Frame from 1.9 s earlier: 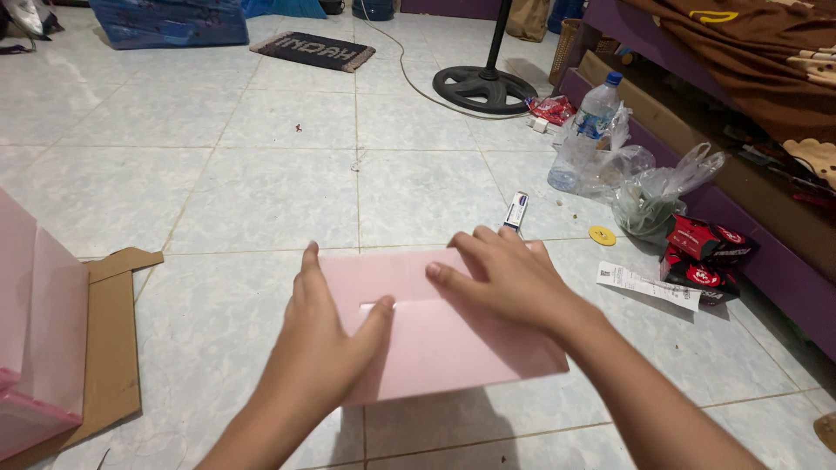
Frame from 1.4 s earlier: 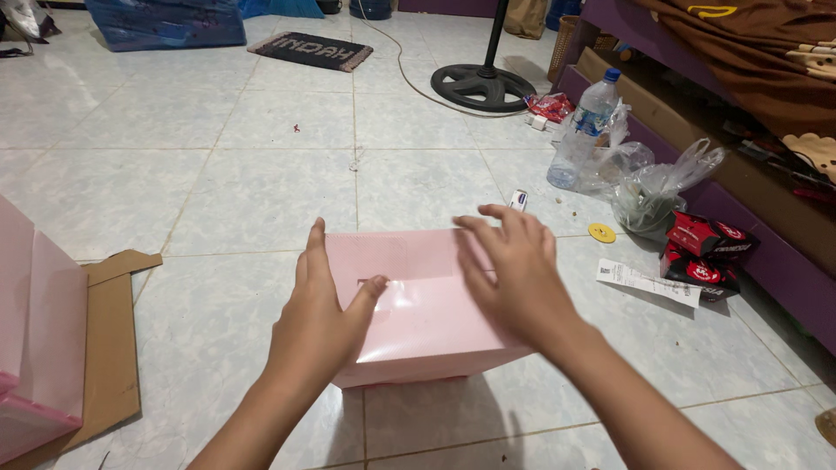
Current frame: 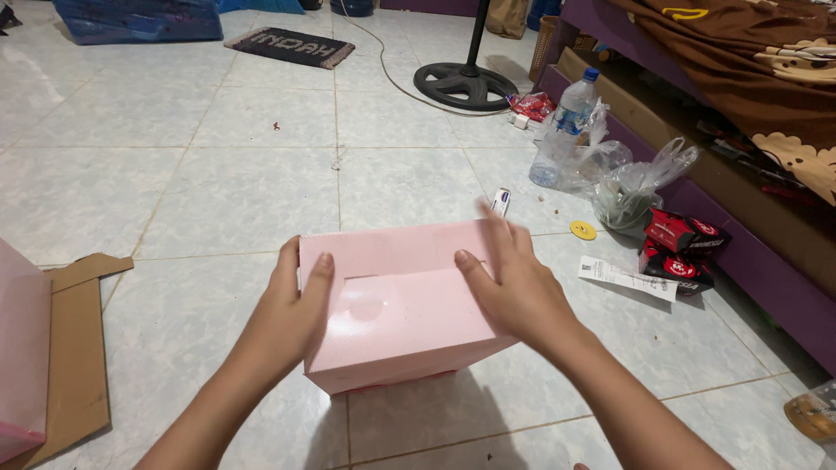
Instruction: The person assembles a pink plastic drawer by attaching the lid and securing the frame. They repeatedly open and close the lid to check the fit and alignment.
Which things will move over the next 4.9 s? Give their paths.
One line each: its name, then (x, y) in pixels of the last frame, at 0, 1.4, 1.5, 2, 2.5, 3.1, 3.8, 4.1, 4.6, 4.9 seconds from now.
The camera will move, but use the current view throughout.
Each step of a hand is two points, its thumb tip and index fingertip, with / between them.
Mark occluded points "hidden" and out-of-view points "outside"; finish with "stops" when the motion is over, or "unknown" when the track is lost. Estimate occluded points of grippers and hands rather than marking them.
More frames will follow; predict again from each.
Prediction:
pink plastic drawer box: (405, 307) (399, 306) (399, 310) (354, 316) (352, 343) (362, 346) (361, 347) (359, 346) (363, 356) (359, 381)
left hand: (327, 256)/(306, 238) (306, 317)/(305, 303) (305, 324)/(306, 310) (317, 320)/(333, 281) (353, 379)/(353, 321) (309, 376)/(347, 328) (318, 381)/(336, 317) (288, 387)/(311, 317) (314, 404)/(320, 335) (315, 340)/(301, 293)
right hand: (462, 260)/(487, 208) (468, 344)/(482, 293) (463, 360)/(472, 317) (463, 380)/(462, 372) (469, 324)/(481, 275) (395, 369)/(360, 316) (378, 371)/(353, 324) (412, 363)/(389, 315) (408, 373)/(395, 324) (410, 360)/(408, 305)

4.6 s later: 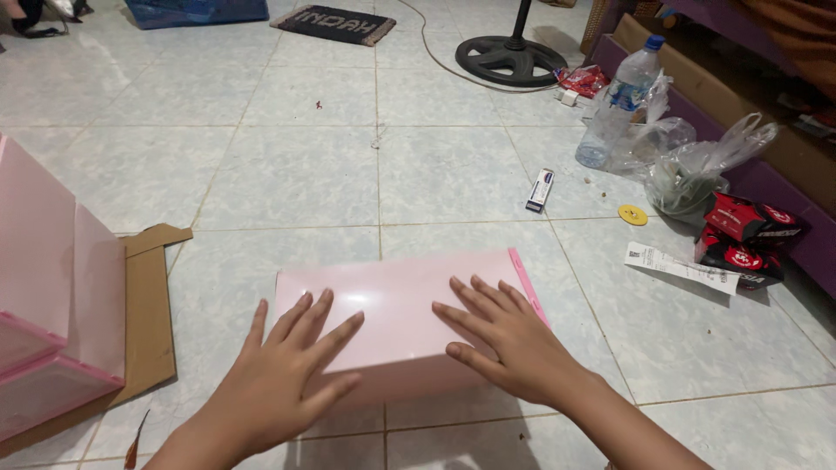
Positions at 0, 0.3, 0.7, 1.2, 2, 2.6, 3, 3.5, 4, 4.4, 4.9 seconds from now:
pink plastic drawer box: (405, 329) (400, 354) (415, 361) (422, 370) (427, 329) (431, 329) (428, 343) (407, 257) (453, 283) (468, 298) (465, 295)
left hand: (357, 371)/(364, 307) (359, 312)/(345, 266) (366, 321)/(344, 288) (363, 308)/(364, 313) (356, 369)/(366, 350) (358, 323)/(321, 296) (342, 332)/(317, 347) (338, 270)/(320, 228) (461, 303)/(435, 251) (441, 323)/(451, 261) (420, 305)/(438, 267)
right hand: (448, 348)/(436, 300) (450, 336)/(450, 283) (450, 349)/(477, 288) (458, 317)/(469, 313) (452, 389)/(455, 371) (511, 332)/(547, 312) (515, 340)/(526, 323) (501, 342)/(499, 336) (593, 305)/(589, 303) (489, 298)/(490, 245) (477, 310)/(459, 269)

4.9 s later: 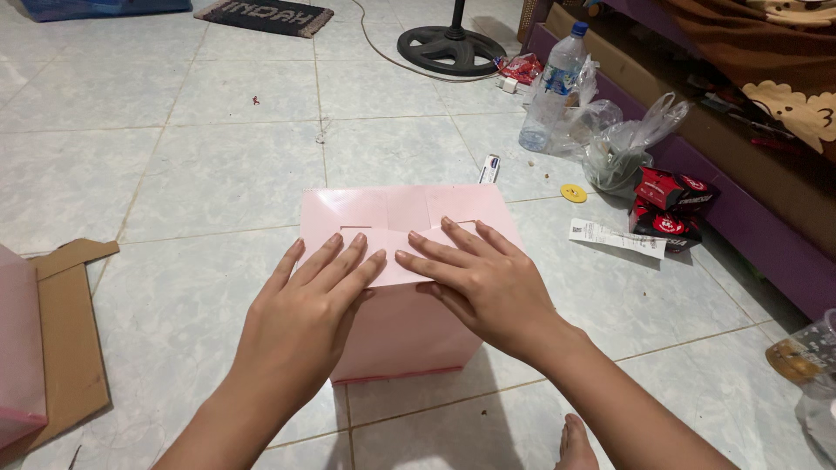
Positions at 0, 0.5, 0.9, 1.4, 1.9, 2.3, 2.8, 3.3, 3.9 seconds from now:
pink plastic drawer box: (406, 281) (403, 280) (404, 282) (387, 293) (388, 295) (382, 284) (370, 287) (381, 291) (388, 286)
left hand: (361, 295)/(377, 255) (367, 302)/(369, 260) (375, 318)/(370, 278) (338, 282)/(320, 225) (332, 287)/(317, 232) (348, 316)/(321, 254) (397, 329)/(342, 288) (376, 317)/(338, 271) (304, 257)/(321, 239)
right hand: (420, 294)/(399, 255) (421, 303)/(409, 253) (424, 314)/(419, 274) (438, 273)/(432, 227) (447, 280)/(440, 236) (436, 302)/(440, 233) (397, 332)/(401, 263) (379, 342)/(391, 254) (382, 361)/(389, 240)

